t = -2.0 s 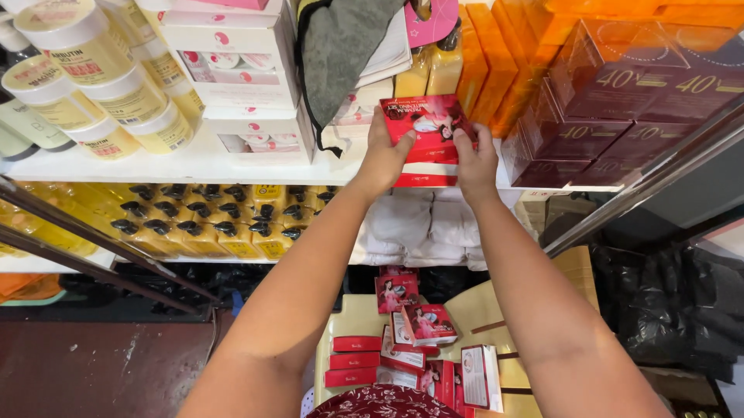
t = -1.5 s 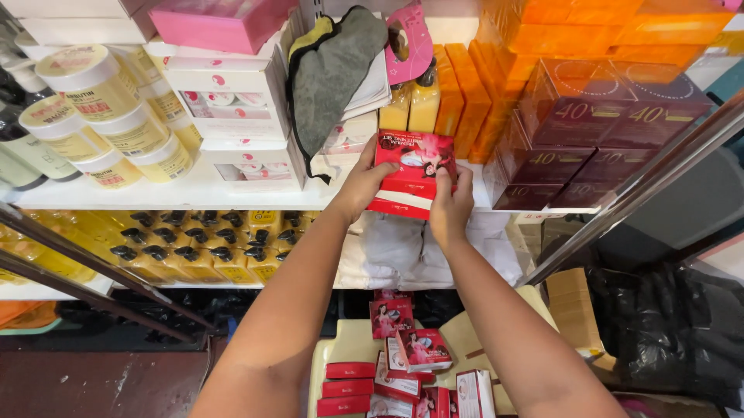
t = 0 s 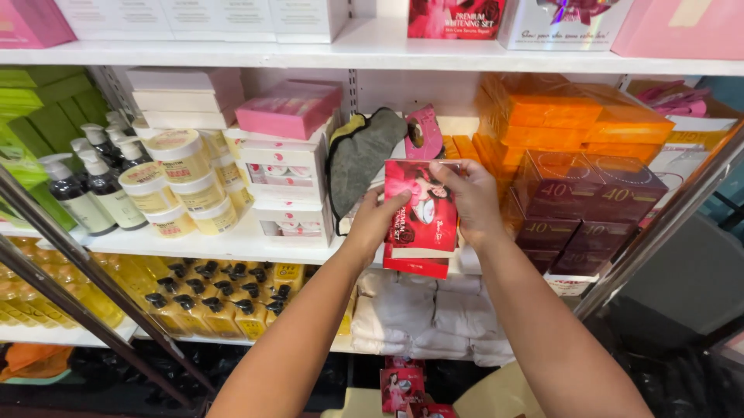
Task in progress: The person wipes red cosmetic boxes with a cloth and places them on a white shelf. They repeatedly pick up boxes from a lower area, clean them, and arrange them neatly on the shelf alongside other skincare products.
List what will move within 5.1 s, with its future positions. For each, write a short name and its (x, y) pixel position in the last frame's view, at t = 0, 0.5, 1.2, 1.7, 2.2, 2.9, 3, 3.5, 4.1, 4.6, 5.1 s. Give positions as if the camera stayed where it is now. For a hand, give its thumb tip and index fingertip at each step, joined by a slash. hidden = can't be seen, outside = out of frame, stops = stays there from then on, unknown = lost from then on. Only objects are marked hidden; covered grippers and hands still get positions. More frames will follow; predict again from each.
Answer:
red Premium Whitening Set box: (421, 207) (370, 159) (313, 125) (318, 128) (358, 141) (389, 163) (393, 166) (414, 179) (422, 157) (378, 174) (374, 178)
gray and yellow cloth: (363, 160) (363, 160) (350, 181) (363, 180) (392, 131) (393, 150) (411, 155) (424, 163) (456, 195) (379, 171) (377, 185)
left hand: (405, 193)/(396, 187) (343, 170)/(348, 160) (297, 146)/(290, 140) (306, 148)/(305, 127) (344, 160)/(344, 137) (396, 162)/(405, 146) (393, 188)/(403, 158) (398, 198)/(411, 175) (395, 160)/(412, 163) (365, 129)/(412, 133) (345, 156)/(384, 153)
right hand: (438, 163)/(441, 164) (402, 145)/(400, 132) (348, 149)/(361, 114) (361, 158)/(375, 126) (414, 145)/(431, 126) (417, 185)/(398, 142) (441, 182)/(429, 139) (463, 162)/(456, 122) (469, 176)/(457, 161) (400, 206)/(403, 147) (403, 195)/(416, 155)

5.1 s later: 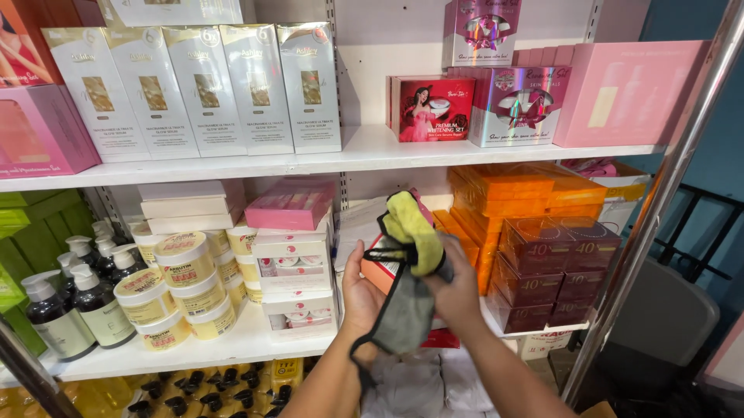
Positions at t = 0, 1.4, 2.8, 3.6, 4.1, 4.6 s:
red Premium Whitening Set box: (386, 260) (323, 248) (445, 175) (439, 115) stops
gray and yellow cloth: (409, 269) (386, 212) (372, 218) stops
left hand: (358, 243)/(393, 237) (280, 236)/(319, 226) (414, 208)/(401, 193) (412, 138)/(392, 136) (411, 142)/(392, 138) (404, 140)/(393, 123)
right hand: (418, 273)/(425, 237) (389, 209)/(417, 194) (497, 172)/(478, 155) (477, 119)/(482, 105) (462, 138)/(472, 131) (451, 145)/(470, 140)

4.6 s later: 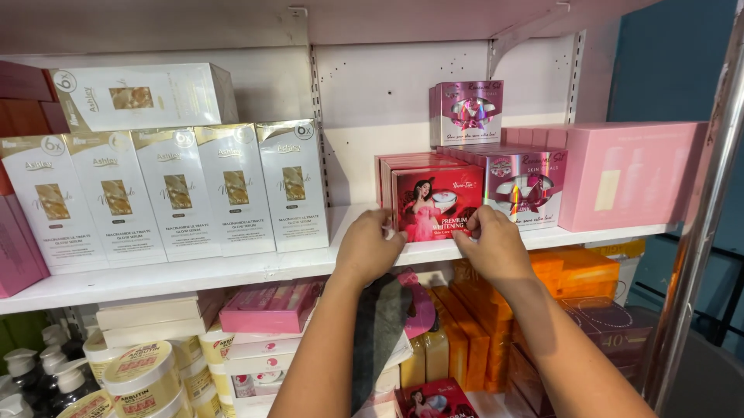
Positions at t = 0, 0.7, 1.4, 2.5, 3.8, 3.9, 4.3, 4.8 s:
red Premium Whitening Set box: (437, 203) (425, 206) (410, 208) (482, 250) stops
red Premium Whitening Set box: (437, 403) (437, 403) (437, 403) (437, 403) (437, 403) (437, 403) outside outside
left hand: (403, 233)/(390, 214) (399, 244)/(399, 207) (405, 239)/(388, 201) (431, 285)/(407, 229) outside/(428, 401) outside/(423, 407) outside outside
right hand: (456, 234)/(475, 227) (455, 232)/(470, 209) (451, 237)/(451, 214) (445, 285)/(458, 235) outside/(478, 397) outside/(481, 405) outside outside

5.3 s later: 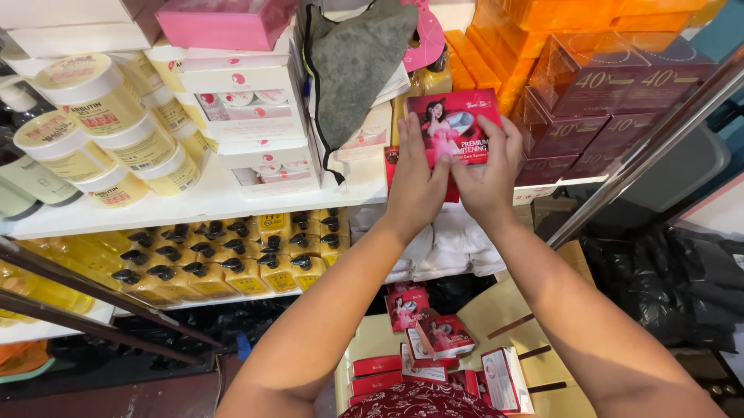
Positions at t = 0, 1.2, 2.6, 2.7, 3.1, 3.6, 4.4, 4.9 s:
red Premium Whitening Set box: (453, 128) (320, 70) (356, 117) (369, 92) (388, 97) (376, 66) (351, 101) (363, 87)
gray and yellow cloth: (355, 67) outside outside outside (356, 2) (449, 54) (409, 62) (438, 48)
left hand: (445, 157)/(411, 115) (257, 58)/(262, 61) (326, 62)/(320, 34) (342, 67)/(341, 52) (376, 93)/(374, 65) (322, 53)/(332, 40) (328, 44)/(350, 38) (316, 41)/(353, 29)
right hand: (454, 159)/(484, 120) (383, 49)/(380, 14) (348, 84)/(352, 13) (389, 56)/outside (381, 41)/(401, 7) (446, 62)/(424, 59) (388, 127)/(393, 104) (423, 68)/(424, 59)

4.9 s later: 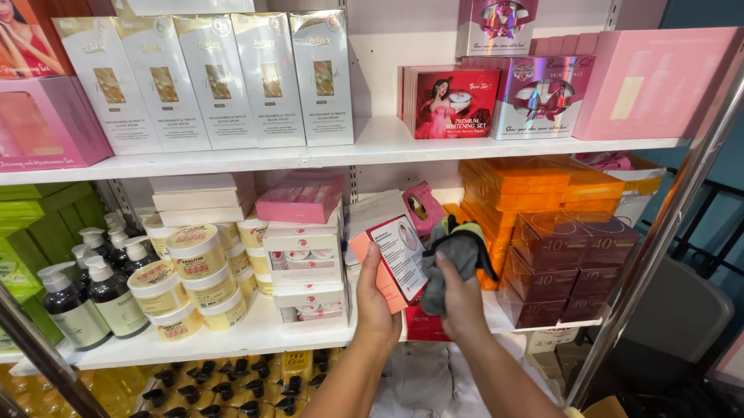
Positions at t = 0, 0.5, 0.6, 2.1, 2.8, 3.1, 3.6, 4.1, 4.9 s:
red Premium Whitening Set box: (393, 262) (399, 259) (412, 266) (388, 284) (332, 235) (351, 228) (386, 207) (446, 190) (472, 17)
gray and yellow cloth: (456, 258) (447, 268) (459, 251) (442, 245) (378, 227) (350, 213) stops
left hand: (371, 247)/(393, 235) (404, 253)/(405, 236) (412, 258)/(424, 247) (357, 269)/(382, 257) (303, 221)/(330, 212) (336, 216)/(360, 210) (371, 210)/(360, 194) (414, 208)/(390, 181) (423, 52)/(405, 7)
right hand: (442, 256)/(441, 248) (426, 274)/(425, 261) (442, 257)/(441, 249) (414, 272)/(415, 264) (370, 240)/(385, 208) (392, 223)/(391, 216) (394, 233)/(408, 205) (492, 193)/(489, 174) (507, 27)/outside

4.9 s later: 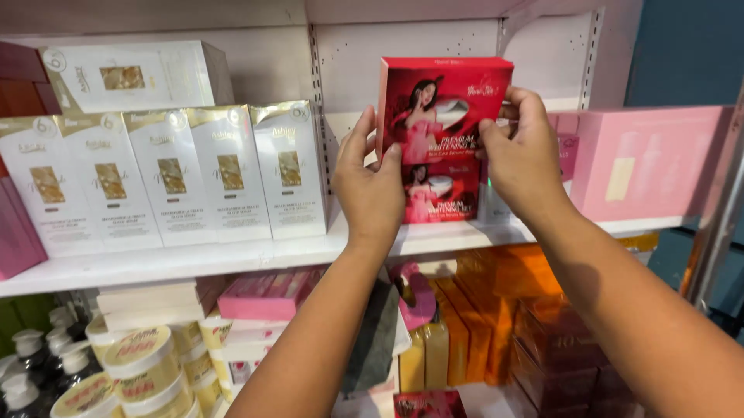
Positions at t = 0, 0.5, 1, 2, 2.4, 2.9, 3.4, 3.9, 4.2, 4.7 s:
red Premium Whitening Set box: (444, 111) (417, 84) (407, 106) (400, 118) (402, 120) (402, 118) (402, 117) (402, 117) (404, 106) (404, 106)
left hand: (396, 148)/(373, 106) (387, 105)/(373, 84) (384, 114)/(382, 111) (380, 123)/(384, 128) (379, 127)/(384, 146) (383, 128)/(375, 139) (386, 127)/(379, 139) (411, 129)/(382, 111) (391, 104)/(378, 92) (401, 97)/(383, 82)
right hand: (482, 119)/(497, 92) (443, 106)/(457, 82) (426, 116)/(426, 117) (420, 151)/(419, 130) (410, 148)/(416, 131) (404, 150)/(418, 135) (403, 148)/(418, 132) (405, 139)/(420, 117) (408, 116)/(426, 90) (416, 117)/(433, 87)

